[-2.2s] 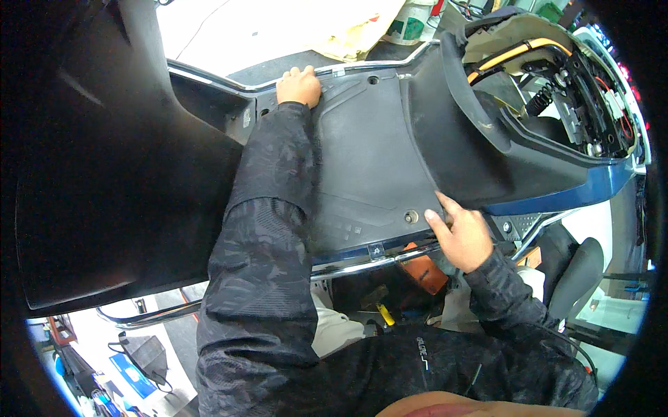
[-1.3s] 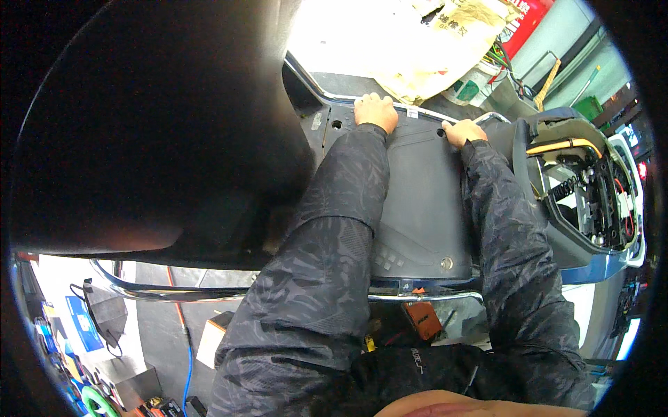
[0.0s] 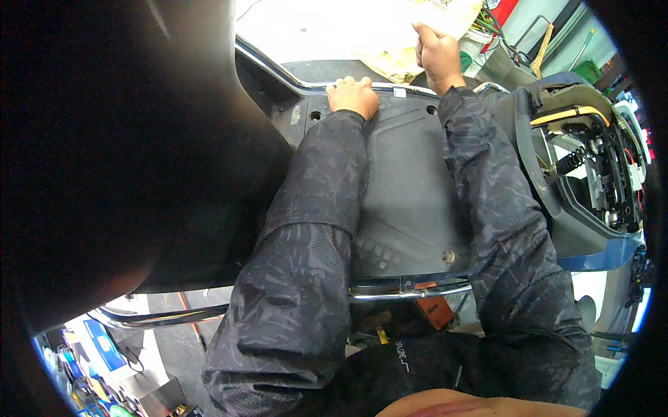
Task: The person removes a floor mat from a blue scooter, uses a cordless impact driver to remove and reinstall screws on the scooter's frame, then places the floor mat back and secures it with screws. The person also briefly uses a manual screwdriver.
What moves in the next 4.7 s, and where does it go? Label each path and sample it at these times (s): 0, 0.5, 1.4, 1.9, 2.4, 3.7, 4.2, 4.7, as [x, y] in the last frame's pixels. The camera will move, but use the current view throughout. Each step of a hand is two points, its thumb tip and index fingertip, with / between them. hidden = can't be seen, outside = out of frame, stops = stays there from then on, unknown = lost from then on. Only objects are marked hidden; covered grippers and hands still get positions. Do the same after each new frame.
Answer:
dark gray scooter floor mat: [402, 190] [399, 191] [381, 188] [375, 187] [378, 192] [393, 187] [400, 190] [416, 184]
left hand: [365, 90]/[362, 87] [364, 92]/[361, 87] [373, 92]/[365, 90] [339, 90]/[335, 91] [343, 92]/[340, 91] [345, 275]/[376, 213] [386, 273]/[395, 232] [418, 265]/[436, 227]
right hand: [418, 32]/[415, 47] [440, 40]/[433, 48] [418, 70]/[414, 77] [379, 38]/[377, 49] [359, 13]/[357, 28] [557, 259]/[542, 287] [452, 256]/[456, 234] [448, 254]/[451, 231]

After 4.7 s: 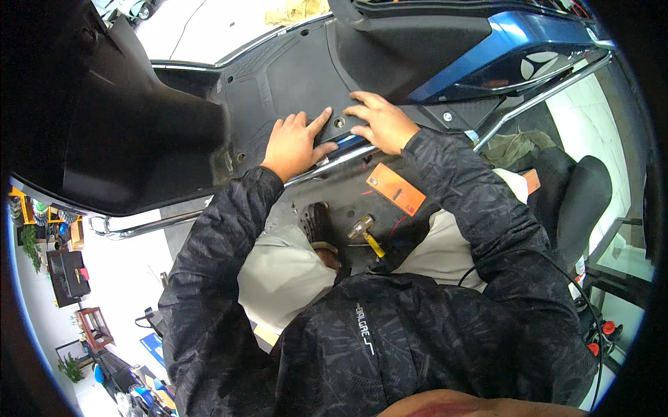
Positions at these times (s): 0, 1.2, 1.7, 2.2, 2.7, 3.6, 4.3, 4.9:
dark gray scooter floor mat: [287, 85] [284, 103] [286, 91] [285, 86] [280, 82] [268, 100] stops
left hand: [330, 147]/[330, 110] [273, 161]/[254, 164] [310, 148]/[288, 141] [311, 149]/[289, 136] [311, 150]/[294, 144] [317, 127]/[307, 127] [173, 219]/[179, 196] [194, 196]/[198, 182]
right hand: [356, 129]/[348, 109] [362, 118]/[360, 86] [363, 121]/[368, 94] [320, 81]/[333, 98] [315, 109]/[317, 103] [363, 217]/[373, 209] [371, 263]/[380, 248] [533, 231]/[534, 231]

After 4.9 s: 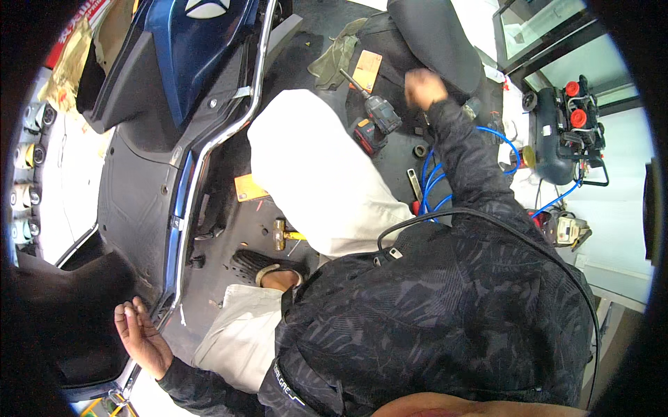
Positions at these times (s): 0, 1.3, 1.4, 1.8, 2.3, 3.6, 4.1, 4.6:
cordless impact driver: [378, 118] outside [153, 44] [146, 131] [126, 170] [118, 164] stops
left hand: [128, 317]/[124, 306] [87, 207]/[96, 190] [82, 199]/[87, 177] [140, 176]/[157, 179] [93, 185]/[130, 176] [94, 171]/[105, 158] stops
right hand: [402, 86]/[406, 86] outside [217, 59]/[192, 46] [167, 141]/[163, 120] [142, 159]/[129, 144] [147, 149]/[142, 137] [148, 155]/[139, 135] [149, 155]/[140, 137]

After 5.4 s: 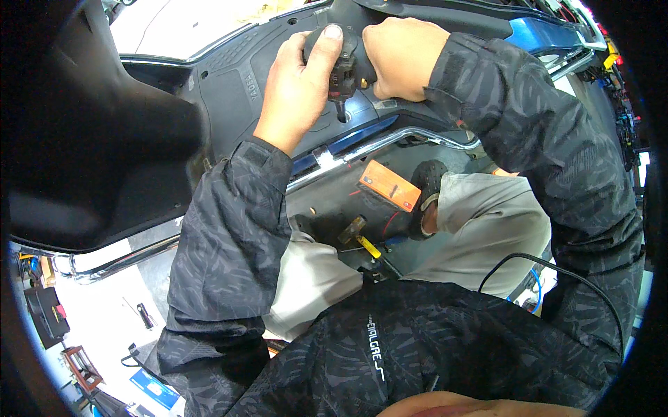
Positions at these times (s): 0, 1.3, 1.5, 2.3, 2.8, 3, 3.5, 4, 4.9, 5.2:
cordless impact driver: [344, 63] [511, 93] [495, 99] [436, 117] [424, 119] [414, 118] [373, 55] [276, 98] [174, 150] [180, 144]
metal screw: hidden hidden hidden [236, 85] [242, 83] [237, 85] [224, 135] [218, 170] hidden hidden
left hand: [339, 36]/[330, 46] [360, 68]/[352, 41] [303, 106]/[303, 94] [216, 80]/[226, 67] [232, 86]/[244, 71] [226, 92]/[236, 79] [188, 116]/[194, 102] [193, 152]/[221, 160] [128, 145]/[154, 124] [143, 122]/[162, 113]
right hand: [391, 86]/[389, 57] [491, 111]/[486, 75] [472, 115]/[472, 82] [424, 142]/[420, 110] [409, 150]/[405, 116] [395, 148]/[392, 123] [345, 102]/[356, 103] [286, 134]/[294, 112] [223, 135]/[218, 125] [226, 129]/[223, 115]

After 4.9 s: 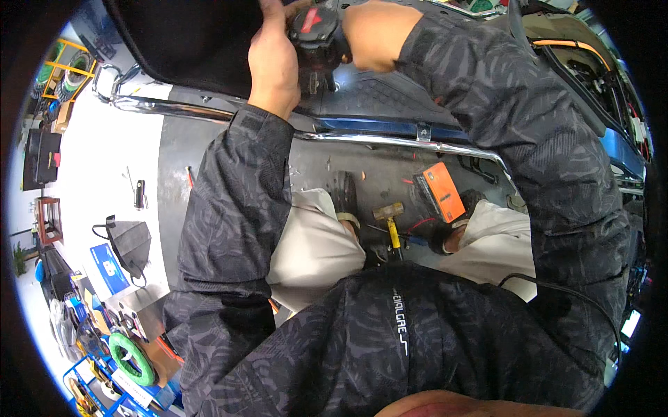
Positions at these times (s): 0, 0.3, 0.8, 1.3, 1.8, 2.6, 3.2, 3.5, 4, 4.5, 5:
cordless impact driver: [318, 40] [331, 38] [341, 33] [343, 34] [341, 33] [341, 35] [335, 32] [341, 33] [563, 159] [544, 220] [550, 234]
left hand: [281, 5]/[314, 7] outside/[334, 2] outside outside/[344, 3] outside/[337, 4] outside [302, 14]/[336, 24] [314, 17]/[337, 30] [481, 119]/[463, 105] [357, 228]/[349, 217] [388, 256]/[381, 247]
right hand: [373, 58]/[368, 48] [379, 55]/[379, 43] [394, 57]/[393, 48] [388, 54]/[393, 48] [388, 58]/[388, 48] [388, 57]/[388, 47] [391, 60]/[392, 52] [384, 53]/[388, 46] [552, 157]/[548, 151] [590, 200]/[576, 194] [593, 226]/[583, 213]

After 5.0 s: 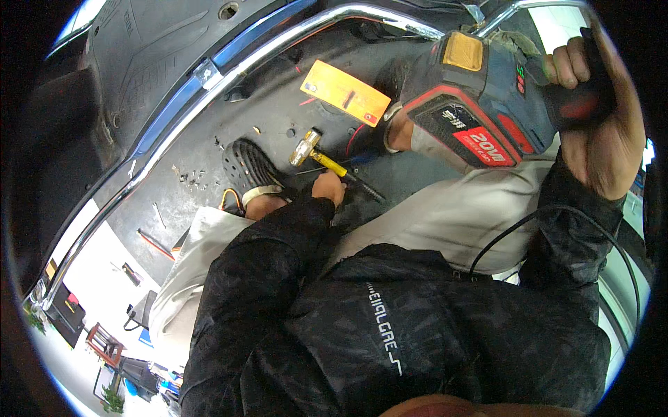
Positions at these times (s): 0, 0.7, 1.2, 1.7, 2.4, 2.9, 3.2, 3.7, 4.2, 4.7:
cordless impact driver: [532, 99] [523, 115] [552, 66] [485, 13] hidden hidden hidden hidden hidden hidden
left hand: [345, 187]/[333, 181] [303, 160]/[295, 157] unknown
right hand: [612, 73]/[582, 46] [591, 95]/[579, 62] [514, 71]/[489, 31] [427, 29]/[434, 20] unknown

